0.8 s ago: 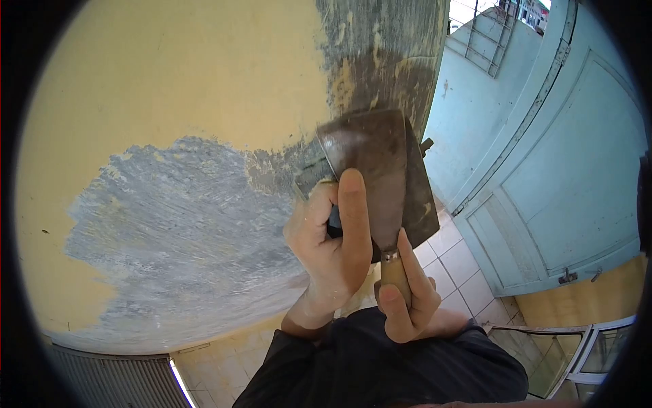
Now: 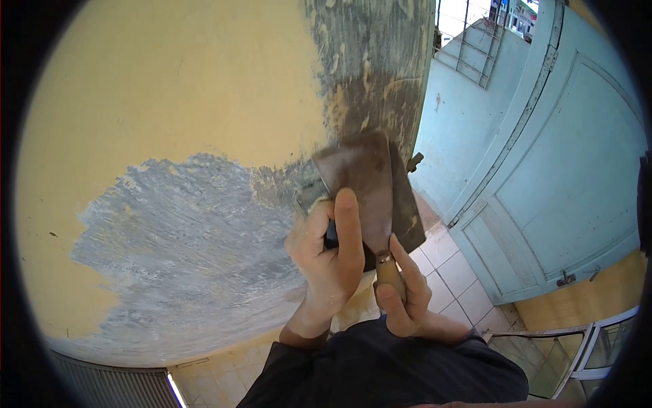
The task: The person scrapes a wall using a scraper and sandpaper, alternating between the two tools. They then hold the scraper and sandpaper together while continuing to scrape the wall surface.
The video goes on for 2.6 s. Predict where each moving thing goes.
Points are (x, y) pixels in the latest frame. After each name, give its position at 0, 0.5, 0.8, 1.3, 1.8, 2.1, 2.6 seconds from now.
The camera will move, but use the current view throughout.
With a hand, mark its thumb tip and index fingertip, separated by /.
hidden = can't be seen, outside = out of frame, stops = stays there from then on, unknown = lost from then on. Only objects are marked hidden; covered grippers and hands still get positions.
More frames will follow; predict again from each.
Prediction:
metal scraper with wooden handle: (367, 204) (371, 263) (364, 274) (349, 290) (301, 262) (294, 237) (299, 237)
dark sandpaper sheet: (406, 209) (397, 270) (388, 286) (375, 296) (367, 286) (350, 310) (358, 312)
left hand: (342, 194)/(344, 224) (356, 254)/(350, 272) (350, 268)/(352, 283) (339, 297)/(341, 304) (288, 277)/(302, 286) (272, 248)/(291, 263) (275, 224)/(296, 229)
right hand: (382, 286)/(395, 237) (407, 254)/(403, 229) (384, 265)/(372, 266) (364, 284)/(354, 287) (372, 277)/(352, 271) (369, 300)/(356, 289) (371, 305)/(372, 292)

